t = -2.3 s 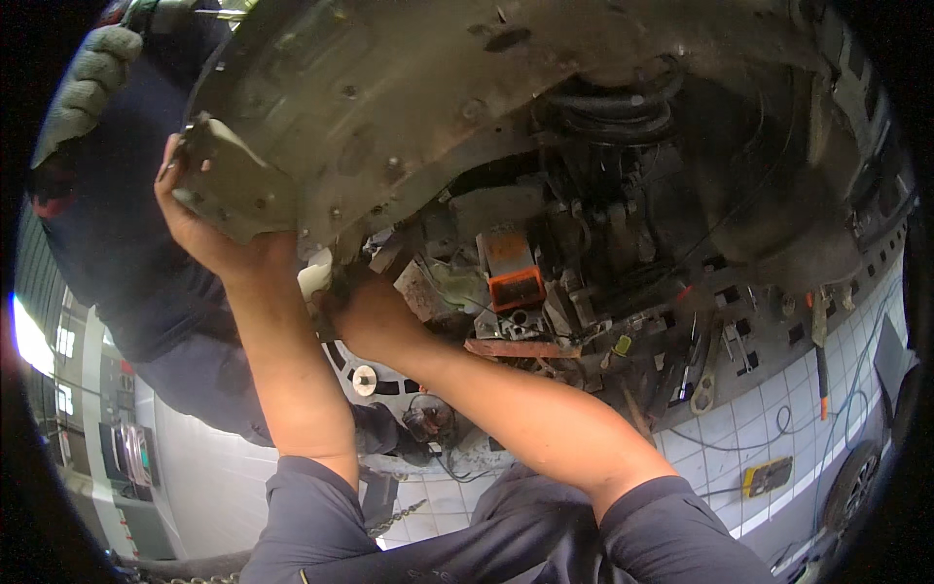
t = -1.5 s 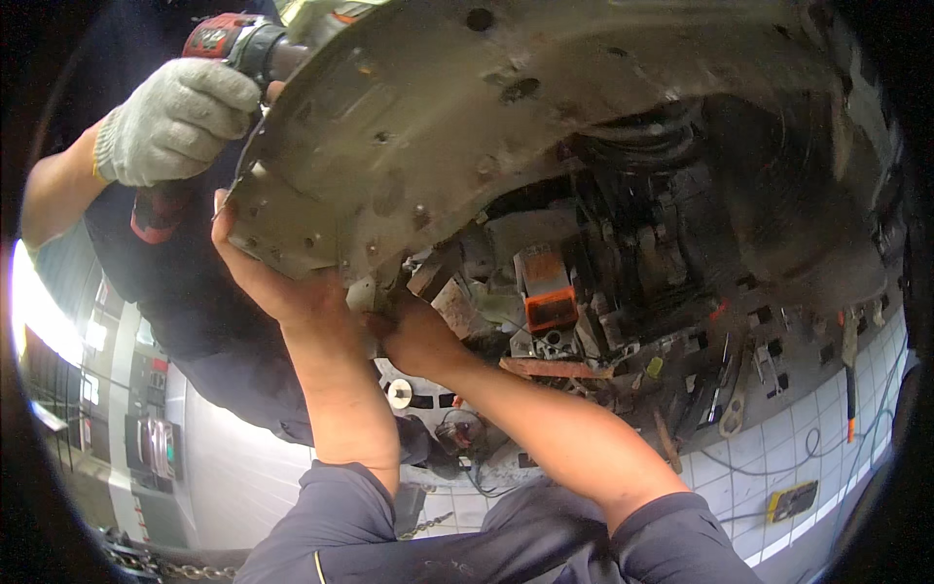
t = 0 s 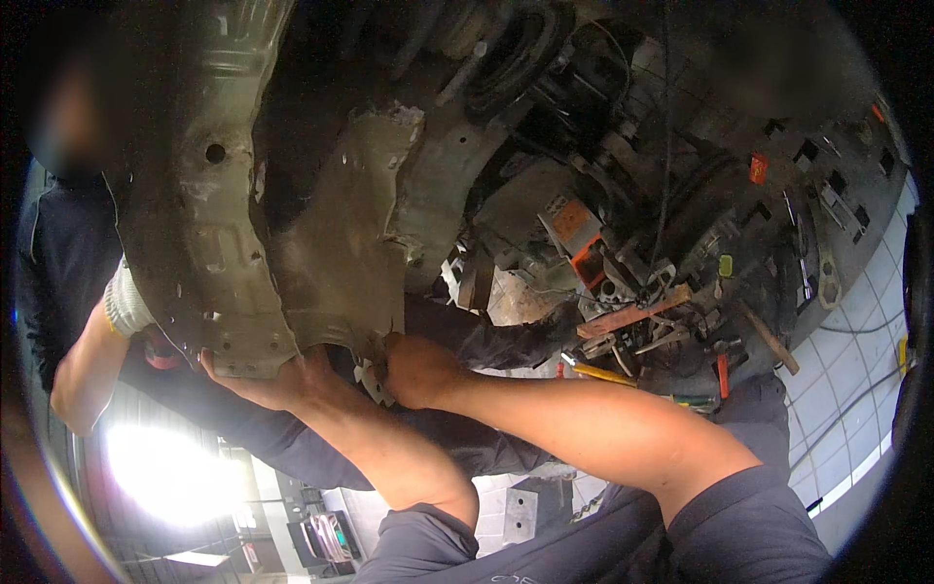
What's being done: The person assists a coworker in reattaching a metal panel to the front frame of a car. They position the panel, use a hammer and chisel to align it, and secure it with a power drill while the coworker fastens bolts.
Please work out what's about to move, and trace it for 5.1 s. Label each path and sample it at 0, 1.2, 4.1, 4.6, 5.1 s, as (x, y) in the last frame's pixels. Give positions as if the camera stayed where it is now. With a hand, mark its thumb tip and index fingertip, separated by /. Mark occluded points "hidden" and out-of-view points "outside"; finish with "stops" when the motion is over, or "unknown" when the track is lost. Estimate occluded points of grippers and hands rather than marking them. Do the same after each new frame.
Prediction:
grey-green metal fender panel: (226, 168) (232, 168) hidden (288, 45) (305, 149)
right hand: (377, 369)/(389, 359) (373, 369)/(389, 354) (782, 350)/(781, 335) (395, 336)/(343, 303) (119, 229)/(102, 200)

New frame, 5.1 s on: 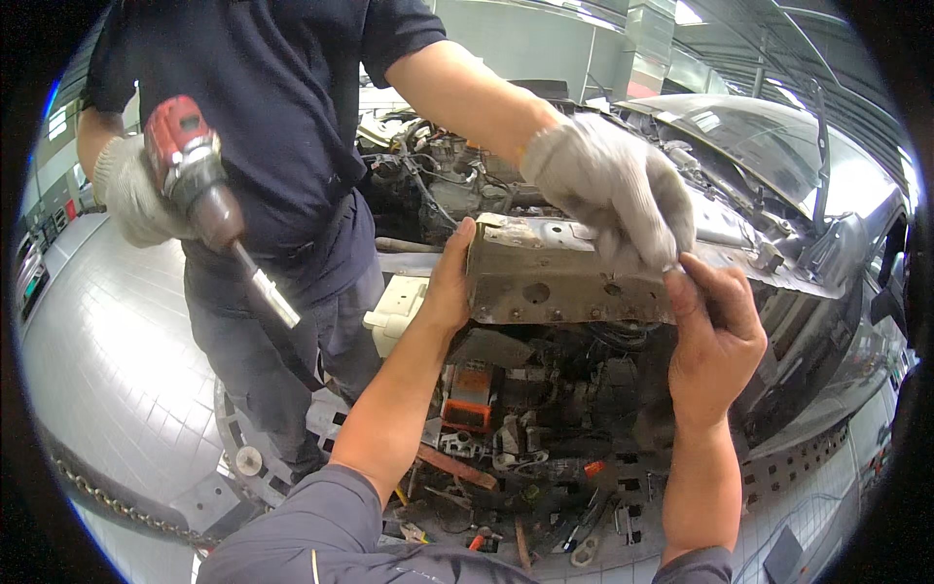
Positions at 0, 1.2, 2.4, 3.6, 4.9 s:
grey-green metal fender panel: (591, 280) (594, 286) (587, 280) (569, 262) (582, 267)
right hand: (667, 284)/(682, 268) (397, 349)/(409, 345) (398, 346)/(410, 342) (400, 340)/(413, 348) (396, 331)/(410, 339)

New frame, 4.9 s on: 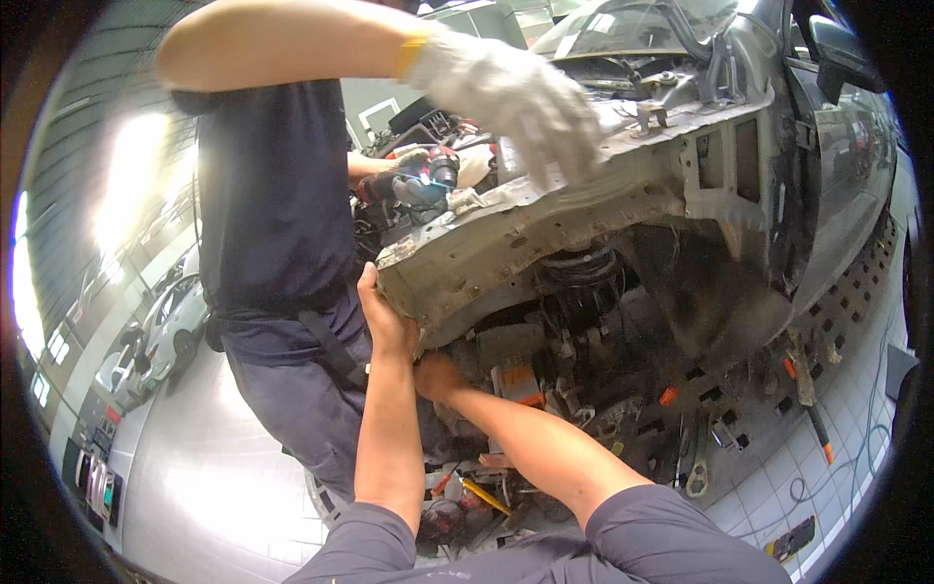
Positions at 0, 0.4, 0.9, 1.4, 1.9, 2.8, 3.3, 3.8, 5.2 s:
grey-green metal fender panel: (514, 237) (520, 237) (515, 240) (512, 240) (500, 241) (520, 241) (525, 241) stops
left hand: (366, 268)/(402, 248) (401, 295)/(410, 292) (404, 300)/(412, 305) (393, 294)/(398, 293) (384, 286)/(388, 264) (404, 293)/(410, 284) (361, 258)/(405, 244) (382, 245)/(407, 242) (378, 252)/(409, 241)
right hand: (402, 369)/(421, 370) (418, 378)/(429, 377) (368, 341)/(409, 281) (408, 387)/(422, 370) (404, 370)/(412, 370) (408, 374)/(418, 364) (405, 359)/(427, 369) (427, 379)/(437, 377) (411, 376)/(426, 372)

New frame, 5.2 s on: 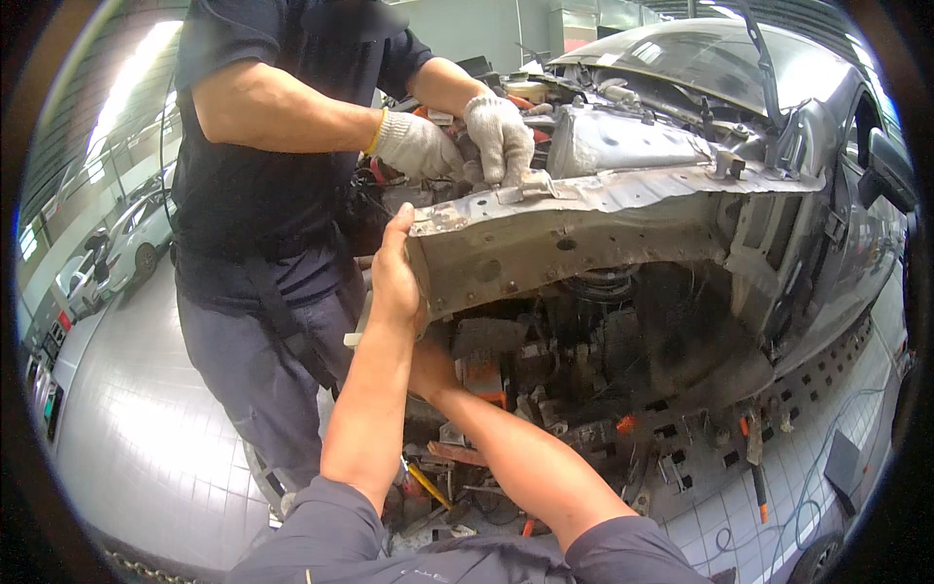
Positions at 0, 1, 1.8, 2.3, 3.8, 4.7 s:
right hand: (388, 353)/(403, 351) (379, 340)/(394, 342) stops

